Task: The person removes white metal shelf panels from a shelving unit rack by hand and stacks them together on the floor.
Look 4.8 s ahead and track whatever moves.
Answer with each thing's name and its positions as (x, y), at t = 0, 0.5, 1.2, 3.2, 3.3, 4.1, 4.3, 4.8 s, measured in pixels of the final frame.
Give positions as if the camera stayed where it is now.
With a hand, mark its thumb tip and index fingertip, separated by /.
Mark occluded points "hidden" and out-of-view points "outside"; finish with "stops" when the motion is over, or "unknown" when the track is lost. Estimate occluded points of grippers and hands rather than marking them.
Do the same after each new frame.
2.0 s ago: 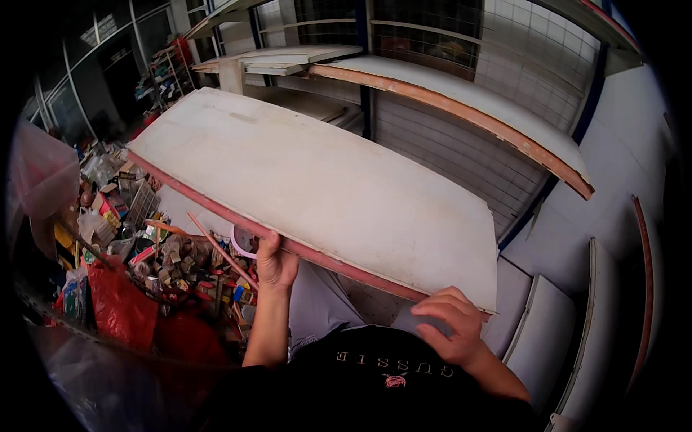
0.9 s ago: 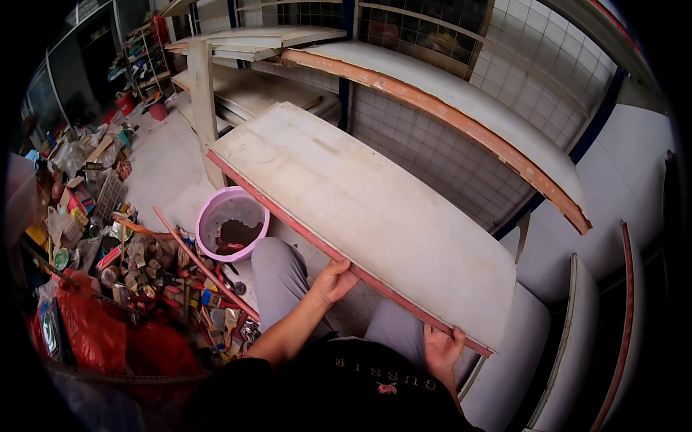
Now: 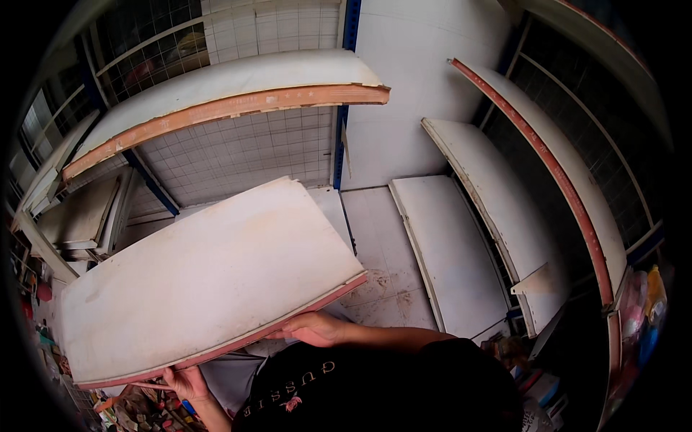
white shelf panel with red edge strip: (205, 281) (158, 300) (171, 147) (227, 73) stops
left hand: (167, 369)/(158, 347) (148, 422)/(131, 398) (69, 294)/(59, 257) (130, 268)/(134, 273) (129, 276)/(133, 279) (187, 272)/(194, 269) (182, 279)/(187, 279) (151, 305)/(157, 302)
right hand: (289, 327)/(268, 316) (249, 358)/(218, 346) (301, 220)/(259, 201) (243, 220)/(237, 222) (239, 227)/(234, 228) (273, 242)/(267, 230) (262, 240)/(257, 230) (220, 247)/(218, 237)

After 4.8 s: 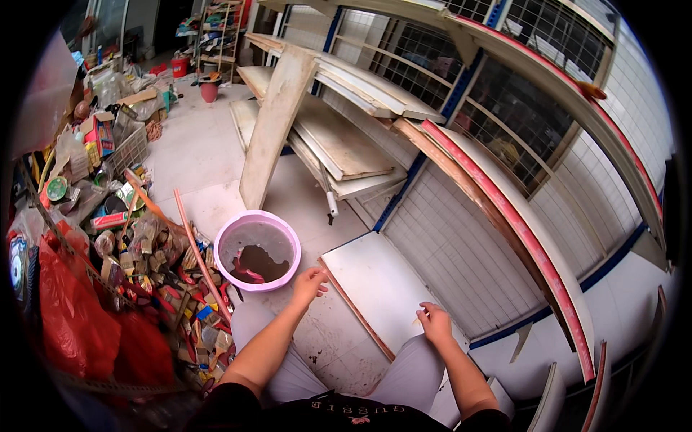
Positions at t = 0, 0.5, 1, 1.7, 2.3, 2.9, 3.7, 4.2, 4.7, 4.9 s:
white shelf panel with plain white edge: (375, 85) (375, 85) (357, 73) (369, 54) (380, 67) (390, 90) stops
left hand: (327, 272)/(328, 273) (324, 257)/(328, 261) (345, 261)/(346, 263) (351, 249)/(352, 249) (352, 249)/(353, 249) (343, 261)/(342, 262) (374, 294)/(373, 287) (352, 288)/(353, 284) (368, 282)/(369, 283) (378, 280)/(378, 282)
right hand: (419, 314)/(423, 306) (431, 192)/(428, 184) (406, 102)/(412, 104) (433, 56)/(437, 59) (447, 84)/(448, 86) (376, 192)/(378, 167) (389, 338)/(386, 337) (389, 316)/(383, 316) (381, 225)/(371, 228) (368, 184)/(360, 189)

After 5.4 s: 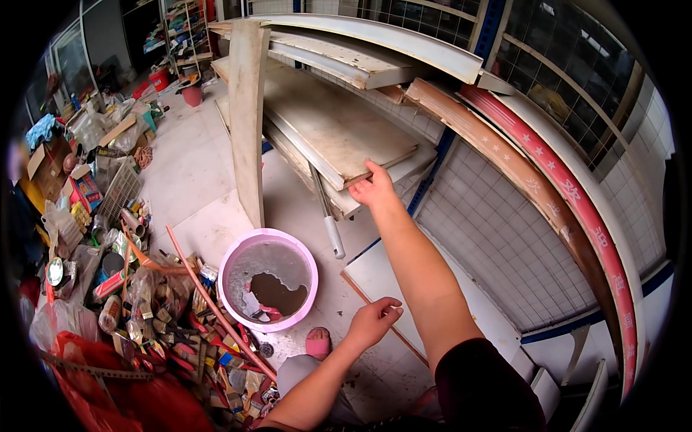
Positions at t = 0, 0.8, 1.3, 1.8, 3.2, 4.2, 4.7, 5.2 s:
stained off-white shelf panel: (330, 124) (382, 161) (405, 202) (404, 204) (525, 396) (558, 360) (552, 349) (542, 335)
left hand: (399, 311)/(397, 305) (399, 303)/(397, 297) (370, 245)/(381, 240) (370, 204)/(375, 204) (443, 371)/(444, 360) (521, 347)/(517, 342) (526, 348)/(523, 345) (526, 353)/(523, 347)
right hand: (366, 156)/(359, 164) (486, 226)/(476, 221) (488, 292)/(477, 286) (482, 306)/(479, 294) outside (561, 399)/(559, 389) (567, 394)/(565, 386) (566, 395)/(563, 386)

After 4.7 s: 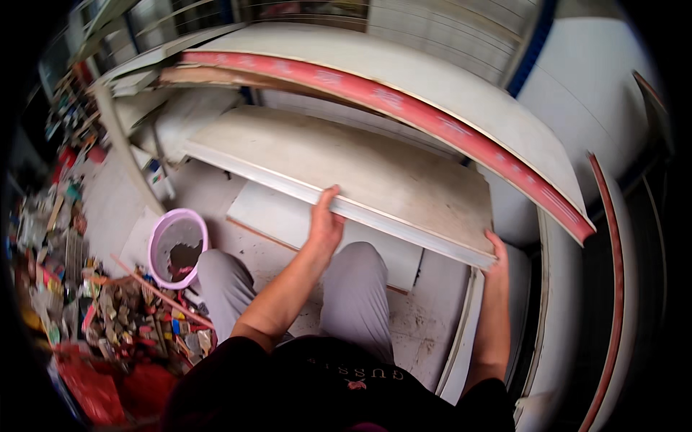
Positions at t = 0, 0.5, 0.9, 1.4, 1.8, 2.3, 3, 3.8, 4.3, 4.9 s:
stained off-white shelf panel: (351, 173) (349, 167) (341, 170) (334, 167) (341, 153) stops
left hand: (337, 188)/(337, 189) (345, 195)/(347, 192) (327, 198)/(332, 195) (327, 199)/(332, 196) (338, 199)/(344, 196) stops
right hand: (488, 234)/(480, 227) (489, 237)/(481, 229) (474, 233)/(468, 226) (471, 224)/(465, 225) (478, 217)/(471, 219) (478, 214)/(471, 215) (477, 210)/(470, 211) (479, 212)/(472, 212) (482, 214)/(476, 214) (496, 222)/(489, 221)

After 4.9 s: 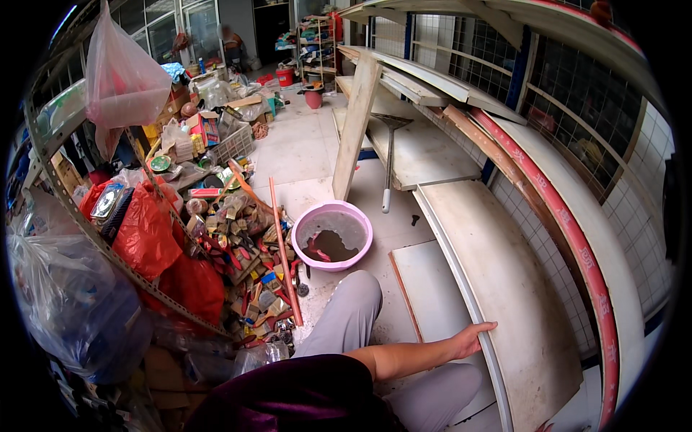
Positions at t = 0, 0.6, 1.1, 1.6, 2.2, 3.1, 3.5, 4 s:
left hand: (495, 323)/(498, 327) (469, 301)/(473, 307) (389, 273)/(397, 279) (418, 312)/(419, 307) (395, 344)/(398, 343) (271, 278)/(269, 282) (277, 203)/(277, 211) (245, 194)/(243, 202)
right hand: (549, 428)/(546, 424) (544, 431)/(537, 420) outside (466, 368)/(470, 362) (451, 379)/(454, 376) (311, 138)/(311, 136) (335, 100)/(333, 100) (359, 88)/(358, 88)

